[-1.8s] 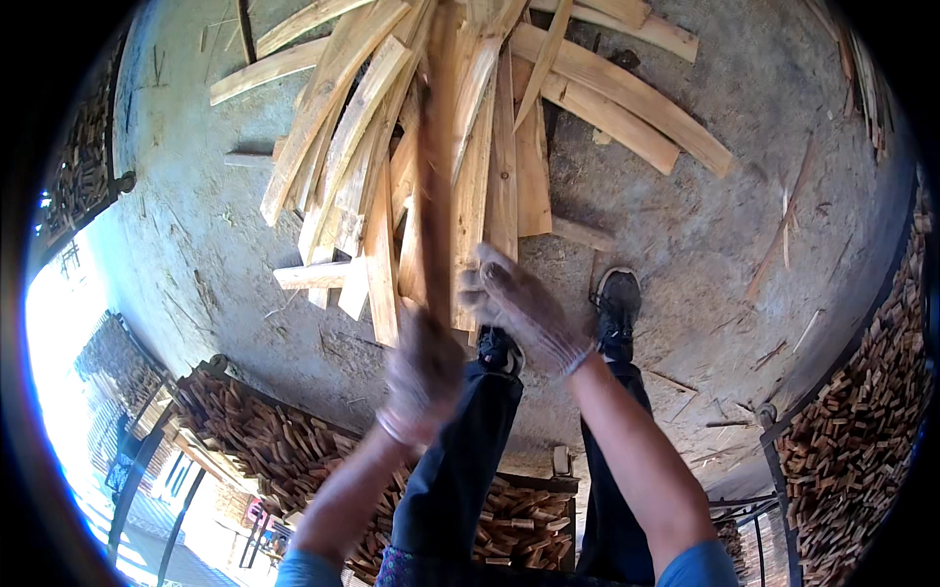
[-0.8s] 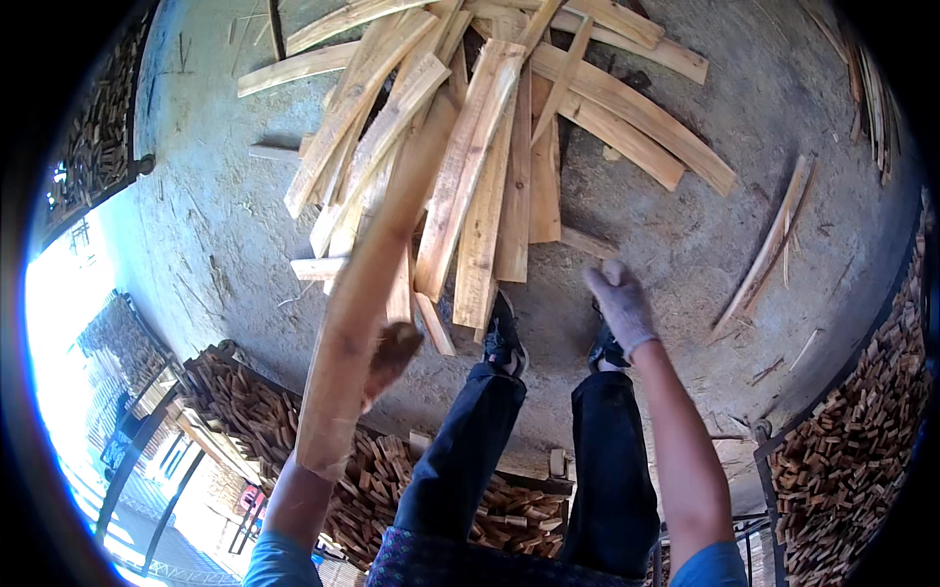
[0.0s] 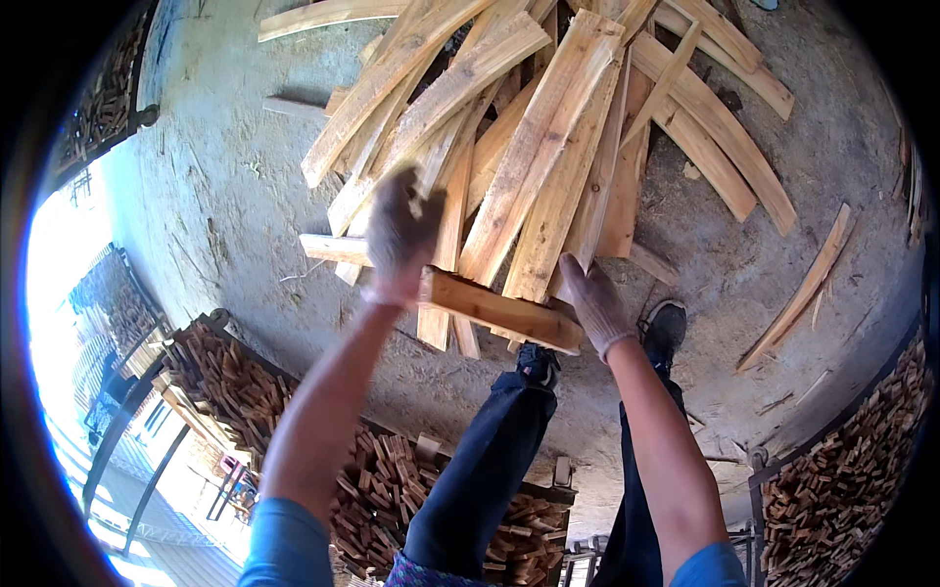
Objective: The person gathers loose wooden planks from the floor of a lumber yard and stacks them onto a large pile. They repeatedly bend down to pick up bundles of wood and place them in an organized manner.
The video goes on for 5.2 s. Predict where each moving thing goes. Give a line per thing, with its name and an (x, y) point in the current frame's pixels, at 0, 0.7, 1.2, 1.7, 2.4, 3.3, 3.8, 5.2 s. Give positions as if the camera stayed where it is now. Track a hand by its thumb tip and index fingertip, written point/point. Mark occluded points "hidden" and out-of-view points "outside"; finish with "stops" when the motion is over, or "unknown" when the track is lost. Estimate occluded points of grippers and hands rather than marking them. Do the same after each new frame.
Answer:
bundle of wooden planks: (536, 169) (485, 152) (479, 161) (511, 162) (605, 553) (573, 534) (560, 520) outside
left hand: (446, 196)/(414, 172) (437, 153)/(412, 153) (490, 182)/(458, 178) (512, 177)/(493, 177) (549, 506)/(569, 473) (576, 507)/(608, 496) (564, 474)/(596, 467) outside
right hand: (565, 256)/(569, 264) (513, 253)/(520, 276) (516, 245)/(518, 257) (568, 216)/(545, 218) outside/(578, 539) (583, 499)/(595, 493) (585, 468)/(589, 458) outside

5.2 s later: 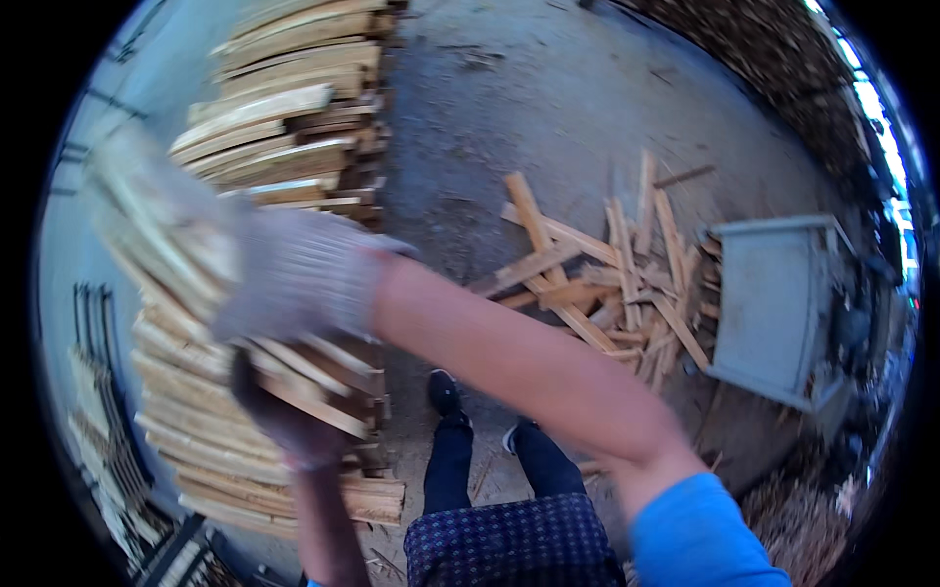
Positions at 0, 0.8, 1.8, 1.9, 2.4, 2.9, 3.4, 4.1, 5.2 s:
bundle of wooden planks: (228, 279) (291, 91) hidden hidden hidden hidden hidden hidden hidden
dark bark strip: hidden hidden hidden hidden hidden hidden (599, 359) (599, 359) (609, 290)
short wood offcut: hidden hidden hidden hidden hidden hidden hidden (652, 298) (680, 295)
left hand: (295, 354)/(255, 326) (466, 433)/(457, 401) (514, 68)/(511, 64) (589, 31)/(580, 27) (630, 28)/(627, 26) (681, 48)/(672, 44) (724, 130)/(719, 134) (667, 261)/(667, 286) (662, 286)/(663, 275)
right hand: (248, 320)/(258, 218) (601, 540)/(604, 539) (544, 400)/(537, 407) (544, 374)/(532, 388) (604, 229)/(600, 233) (599, 215)/(572, 231) (570, 108)/(538, 113) (637, 161)/(618, 176) (610, 255)/(616, 263)

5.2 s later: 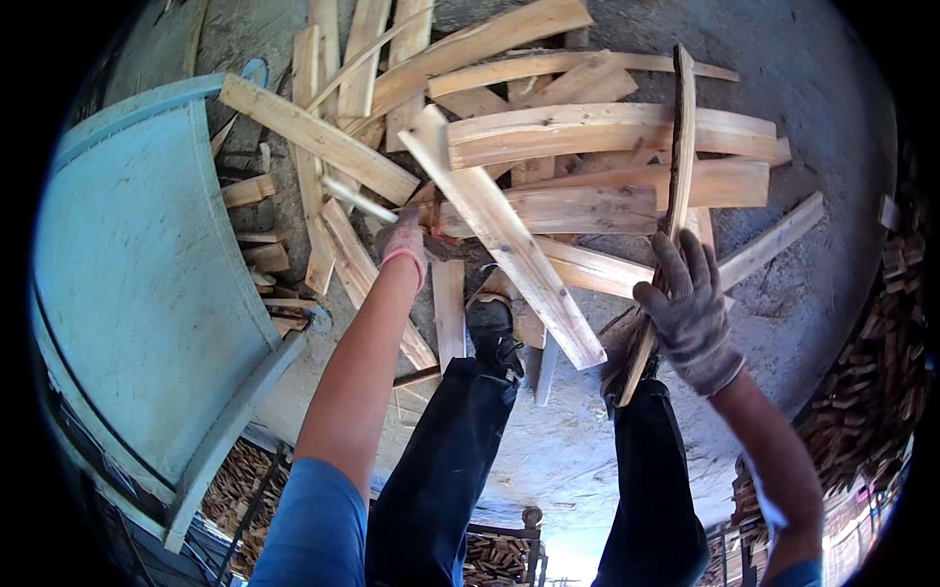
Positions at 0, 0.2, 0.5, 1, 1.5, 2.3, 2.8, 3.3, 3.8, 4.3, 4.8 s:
dark bark strip: (673, 220) (671, 266) (684, 357) (626, 427) hidden hidden hidden hidden hidden hidden hidden
short wood offcut: (364, 203) (379, 229) (430, 314) (555, 382) hidden hidden hidden hidden hidden hidden hidden
thick rough plank: hidden hidden hidden hidden hidden hidden (381, 65) (368, 98) (593, 114) (560, 100) (560, 100)
pale knotted plank: (502, 238) (502, 238) (502, 238) (502, 238) (502, 238) (502, 238) (487, 231) (553, 249) (562, 158) stops
long bark-edged strip: hidden hidden hidden hidden hidden hidden hidden hidden hidden (606, 219) (601, 333)
wide orange plank: hidden hidden hidden hidden hidden hidden hidden hidden (680, 187) (680, 187) (607, 338)
left hand: (409, 205)/(405, 222) (399, 226)/(405, 232) (462, 325)/(469, 330) (576, 455)/(576, 427) outside outside (409, 180)/(354, 138) (376, 146)/(352, 121) (484, 149)/(491, 115) (536, 214)/(563, 135) (635, 329)/(600, 247)
right hand: (656, 296)/(647, 283) (631, 349)/(635, 331) (625, 431)/(637, 418) (575, 560)/(555, 546) (556, 521)/(571, 492) (577, 490)/(593, 460) (559, 327)/(592, 274) (652, 254)/(645, 217) (664, 249)/(683, 236) (620, 214)/(611, 214) (566, 411)/(558, 429)

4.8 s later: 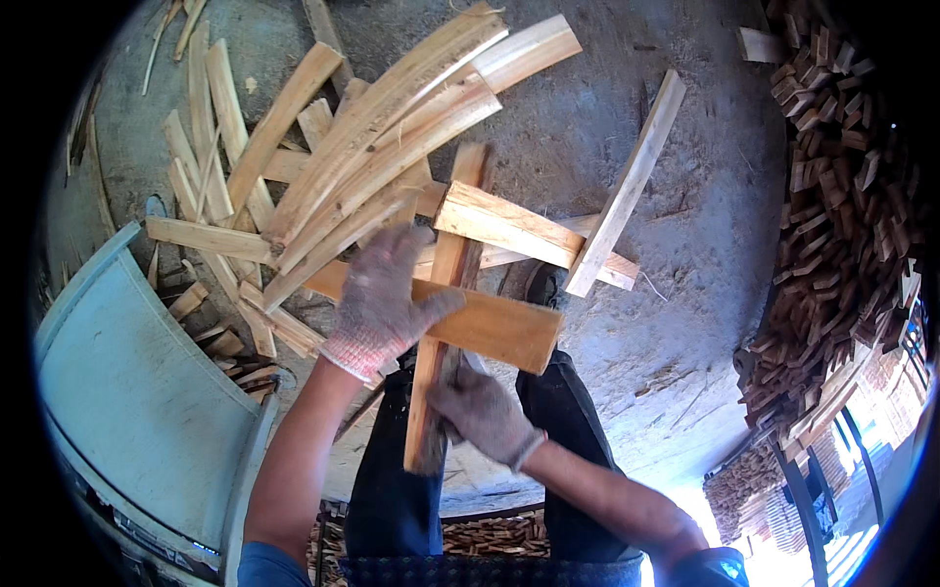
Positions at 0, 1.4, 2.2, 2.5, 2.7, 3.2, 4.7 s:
long bark-edged strip: (445, 308) (461, 420) (454, 469) (441, 508) (420, 485) (395, 440) hidden
wide orange plank: (441, 313) (434, 231) (434, 231) (434, 231) (434, 231) (434, 231) hidden
pair of wooden planks: (609, 213) (586, 191) (625, 317) (528, 369) (399, 323) (314, 237) hidden
left hand: (459, 296)/(415, 238) (484, 405)/(451, 357) (452, 442)/(415, 394) (391, 452)/(348, 427) (362, 449)/(326, 438) (361, 427)/(346, 412) (435, 276)/(446, 274)
right hand: (431, 386)/(445, 403) (562, 258)/(622, 224) (621, 392)/(669, 329) (635, 446)/(639, 383) (535, 359)/(477, 299) (486, 473)/(492, 458) (404, 187)/(411, 133)

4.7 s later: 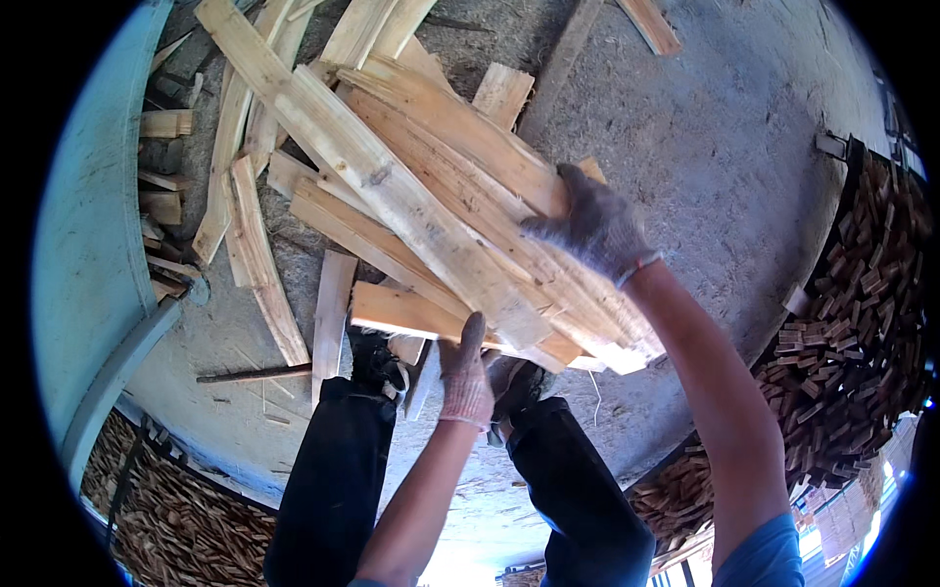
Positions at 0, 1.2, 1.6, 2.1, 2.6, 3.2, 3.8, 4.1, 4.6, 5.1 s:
bundle of wide planks: (463, 227) (559, 324) (550, 483) outside hidden hidden (717, 581) outside (728, 559) hidden
left hand: (477, 315)/(464, 310) (503, 347)/(499, 331) (471, 407)/(494, 394) (437, 532)/(447, 510) outside/(457, 564) outside (721, 528)/(750, 509) (717, 525)/(746, 510) (705, 542)/(729, 531) (508, 517)/(508, 491)
right hand: (527, 220)/(559, 175) (563, 270)/(580, 270) (550, 427)/(557, 391) outside/(530, 537) outside outside (686, 535)/(691, 534) (656, 550)/(650, 550) (666, 540)/(665, 510) (550, 515)/(573, 496)

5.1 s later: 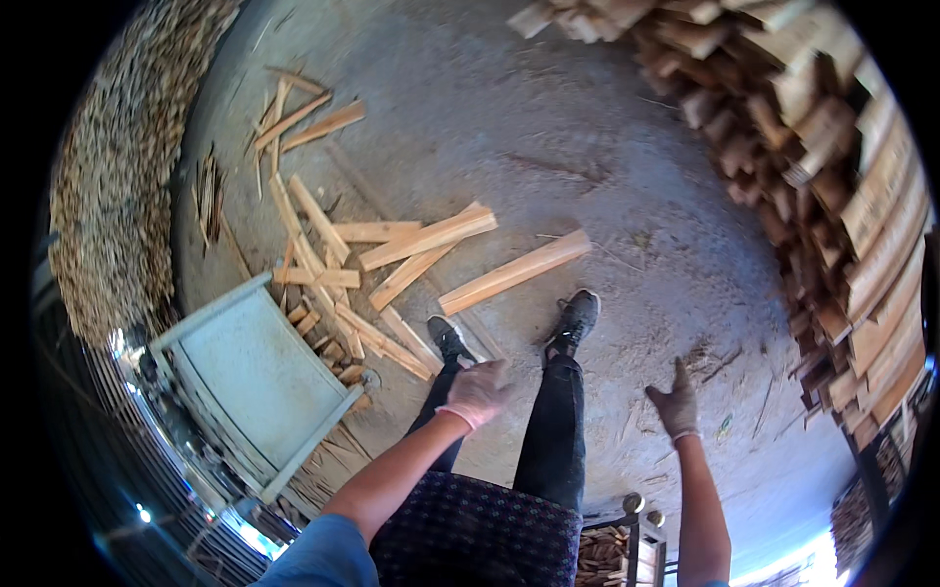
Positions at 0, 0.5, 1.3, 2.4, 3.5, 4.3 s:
bunch of flat planks: (499, 267) (485, 278) (390, 259) (373, 308) (804, 552) hidden
narrow grained planks: (385, 342) (385, 342) (398, 339) (363, 328) hidden hidden
left hand: (515, 384)/(505, 362) (440, 362)/(433, 365) (433, 364)/(428, 363) (373, 313)/(375, 310) (705, 569)/(750, 484) (505, 392)/(491, 371)
right hand: (650, 389)/(678, 356) (556, 285)/(544, 252) (416, 247)/(403, 206) (420, 315)/(439, 305) (653, 578)/(690, 545) (612, 448)/(632, 428)

